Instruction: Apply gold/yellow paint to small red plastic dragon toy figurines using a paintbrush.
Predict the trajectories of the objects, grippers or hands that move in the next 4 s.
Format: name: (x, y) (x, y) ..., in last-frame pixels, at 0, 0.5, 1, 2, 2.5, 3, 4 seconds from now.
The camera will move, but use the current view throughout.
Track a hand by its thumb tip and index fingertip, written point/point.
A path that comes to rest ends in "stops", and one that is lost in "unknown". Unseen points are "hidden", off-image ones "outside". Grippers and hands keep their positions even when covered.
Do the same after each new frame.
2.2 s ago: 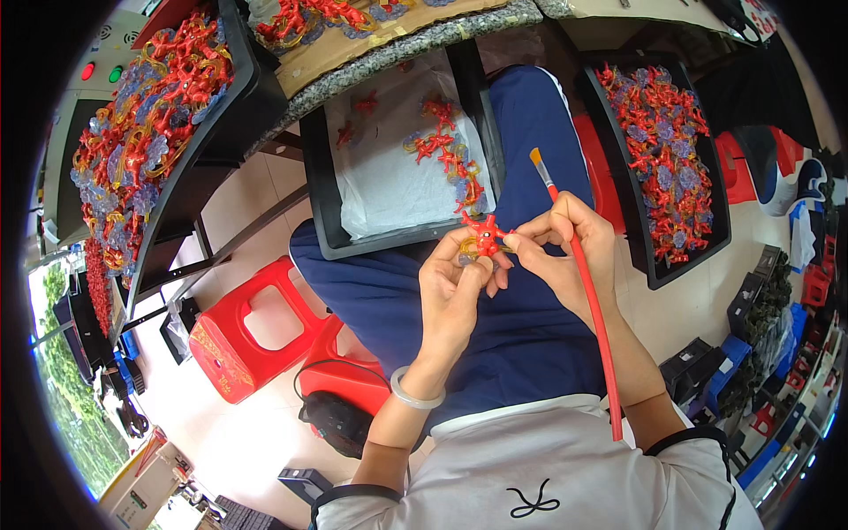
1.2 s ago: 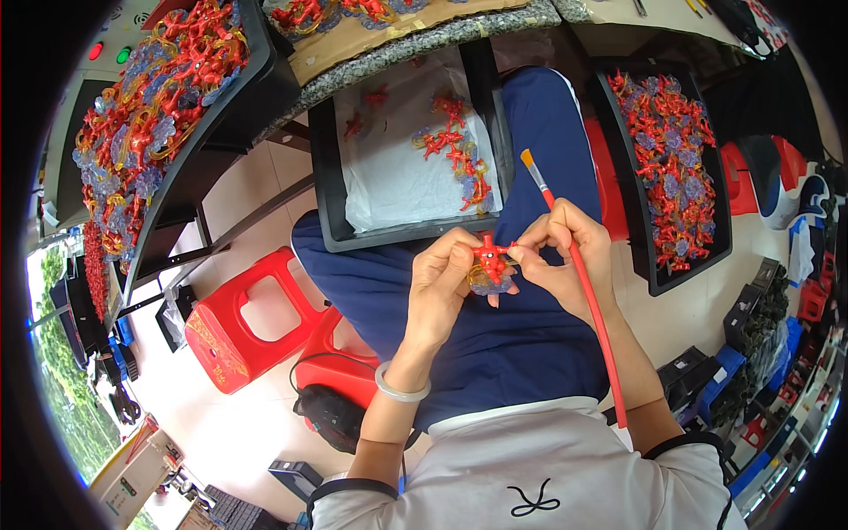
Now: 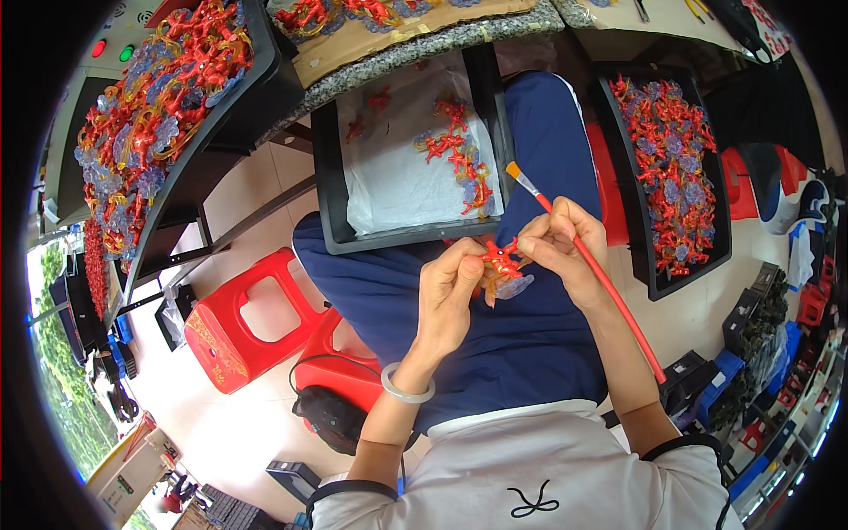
red-handled paintbrush: (594, 265) (591, 271) (574, 283) (571, 246) (589, 268) (591, 285) (591, 287)
left hand: (475, 252)/(496, 268) (479, 249)/(486, 257) (485, 246)/(486, 256) (489, 249)/(495, 279) (484, 249)/(485, 274) (480, 241)/(482, 249) (472, 249)/(491, 261)
right hand: (524, 242)/(566, 237) (523, 243)/(563, 242) (501, 267)/(548, 250) (510, 252)/(537, 245) (509, 264)/(550, 247) (525, 250)/(570, 253) (528, 251)/(573, 255)

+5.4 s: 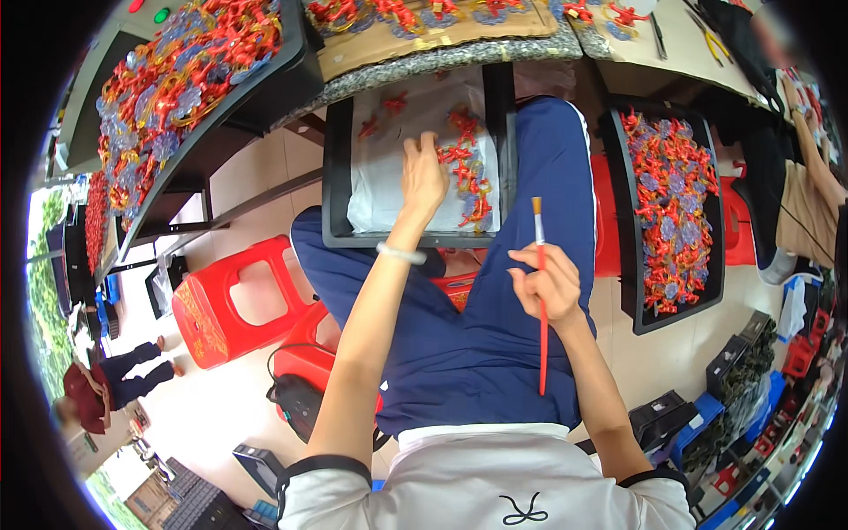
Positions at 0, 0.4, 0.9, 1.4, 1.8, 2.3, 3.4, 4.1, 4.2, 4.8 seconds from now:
red-handled paintbrush: (543, 294) (568, 281) (525, 272) (576, 291) (612, 285) (611, 332) (576, 291) (578, 305) stops
red dragon figurine with purple base: (445, 154) (424, 154) (411, 234) (471, 264) (457, 255) (455, 252) (479, 275) stops
left hand: (442, 165)/(437, 144) (428, 167)/(423, 143) (447, 246)/(453, 238) (486, 276)/(488, 270) (476, 267)/(467, 264) (471, 263)/(458, 256) (459, 252)/(505, 269) (462, 250)/(480, 253) stops
right hand: (526, 265)/(545, 284) (542, 240)/(559, 263) (474, 241)/(508, 250) (515, 247)/(547, 255) (581, 251)/(553, 226) (553, 336)/(530, 289) (508, 271)/(528, 270) (511, 259)/(542, 267) stops

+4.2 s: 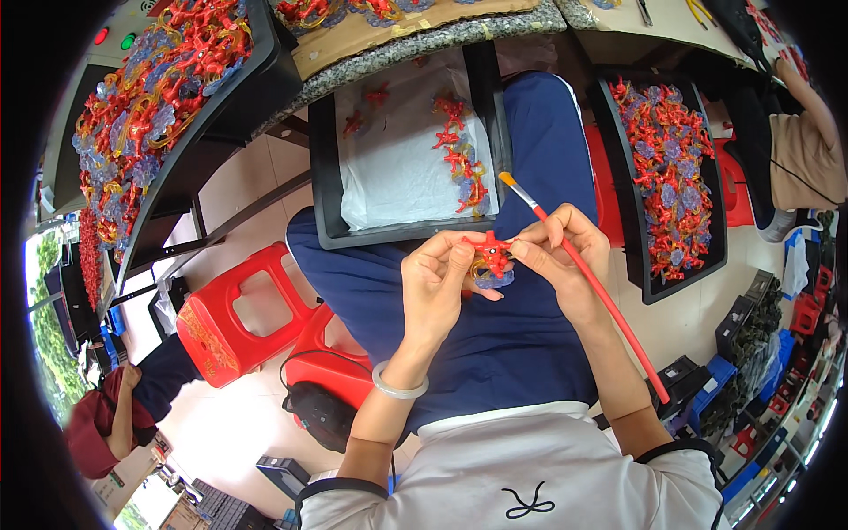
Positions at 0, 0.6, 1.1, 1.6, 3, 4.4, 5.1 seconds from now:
red-handled paintbrush: (594, 281) (594, 280) (587, 287) (594, 259) (634, 355) (622, 274) (634, 305)
red dragon figurine with purple base: (490, 261) (492, 260) (486, 254) (504, 268) (486, 252) (495, 244) (485, 249)
left hand: (467, 237)/(487, 239) (466, 233)/(491, 238) (501, 271)/(479, 219) (507, 284)/(488, 230) (477, 259)/(504, 242) (501, 269)/(495, 221) (503, 269)/(474, 229)
right hand: (519, 242)/(553, 245) (519, 245)/(557, 245) (508, 254)/(538, 244) (512, 245)/(551, 242) (524, 316)/(533, 287) (564, 276)/(537, 265) (546, 278)/(544, 268)

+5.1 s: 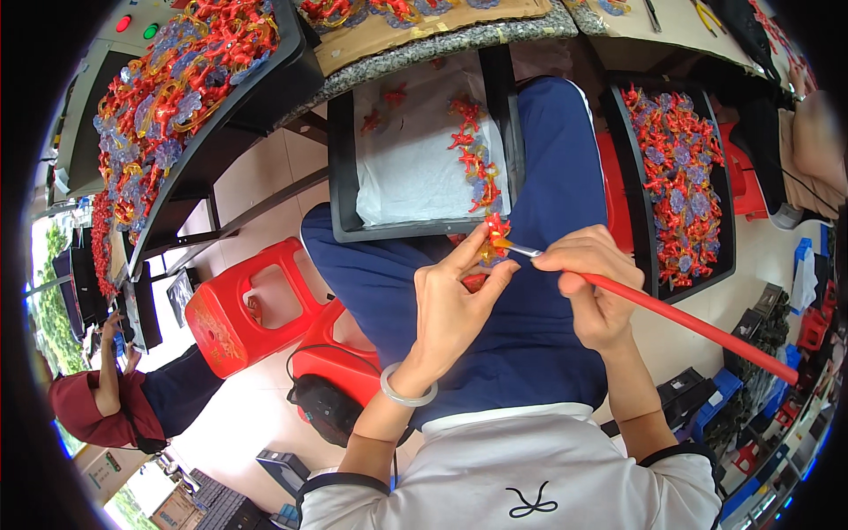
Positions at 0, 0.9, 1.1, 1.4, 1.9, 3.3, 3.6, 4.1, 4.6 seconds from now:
red-handled paintbrush: (643, 301) (711, 207) (688, 214) (633, 245) (588, 213) outside outside (599, 166) (722, 74)
red dragon figurine with purple base: (494, 242) (120, 149) hidden hidden (108, 134) hidden hidden hidden hidden
red dragon figurine with purple base: (485, 193) (485, 193) (485, 193) (485, 193) (485, 193) (487, 179) (483, 174) (429, 136) (400, 140)
left hand: (511, 263)/(483, 223) (150, 144)/(110, 135) unknown
right hand: (554, 271)/(552, 261) (660, 166)/(641, 160) (647, 171)/(631, 163) (628, 191)/(626, 168) (575, 191)/(574, 173) outside outside (525, 140)/(526, 116) (601, 73)/(535, 81)

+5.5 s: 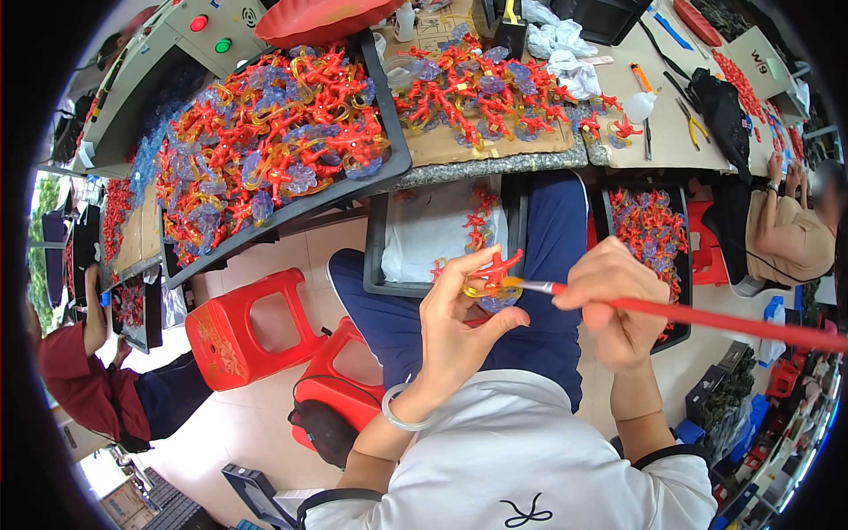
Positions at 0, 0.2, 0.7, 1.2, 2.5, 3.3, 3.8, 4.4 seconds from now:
red-handled paintbrush: (673, 311) (676, 292) (569, 265) (561, 302) (577, 290) (609, 308) (628, 295) (650, 296)
red dragon figurine with purple base: (494, 281) (500, 282) (504, 273) (490, 278) (500, 259) (482, 256) (480, 261) (486, 274)
left hand: (531, 313)/(497, 247) (534, 318)/(504, 249) (509, 291)/(503, 242) (463, 262)/(478, 248) (506, 273)/(492, 234) (500, 281)/(490, 233) (499, 289)/(487, 243) (503, 291)/(483, 247)
right hand: (569, 319)/(565, 299) (563, 307)/(562, 296) (530, 268)/(539, 252) (500, 268)/(514, 260) (525, 255)/(534, 244) (552, 299)/(543, 272) (555, 295)/(542, 281) (546, 301)/(541, 289)

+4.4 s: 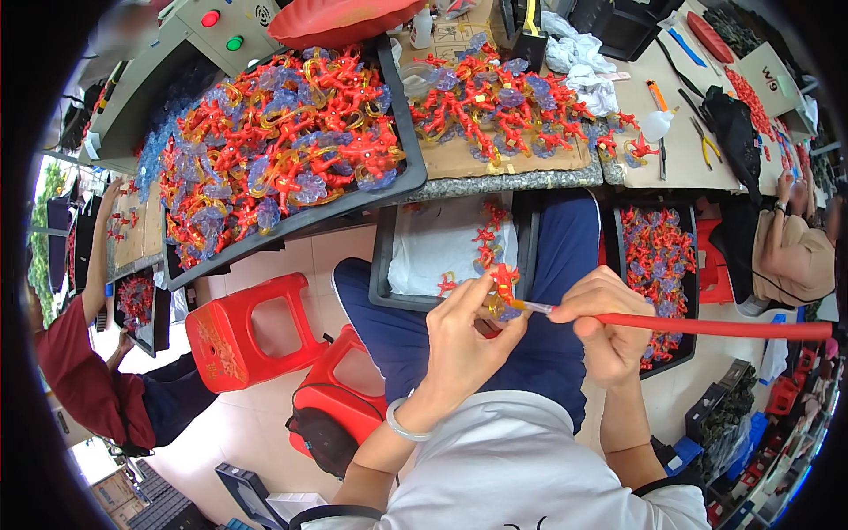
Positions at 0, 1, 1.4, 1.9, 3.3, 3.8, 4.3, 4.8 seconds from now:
red-handled paintbrush: (669, 325) (646, 332) (551, 331) (548, 327) (548, 267) (546, 275) (578, 318) (570, 306)
red dragon figurine with purple base: (501, 293) (531, 321) (533, 345) (545, 349) (515, 284) (511, 289) (523, 322) (522, 314)
left hand: (518, 311)/(500, 266) (539, 333)/(537, 312) (539, 352)/(523, 331) (527, 345)/(545, 335) (494, 281)/(496, 281) (491, 278)/(493, 280) (505, 314)/(505, 313) (500, 309)/(500, 305)
right hand: (566, 327)/(560, 314) (622, 319)/(615, 310) (540, 349)/(546, 338) (540, 352)/(547, 338) (521, 280)/(536, 267) (521, 282)/(535, 271) (534, 310)/(547, 304) (536, 305)/(550, 298)

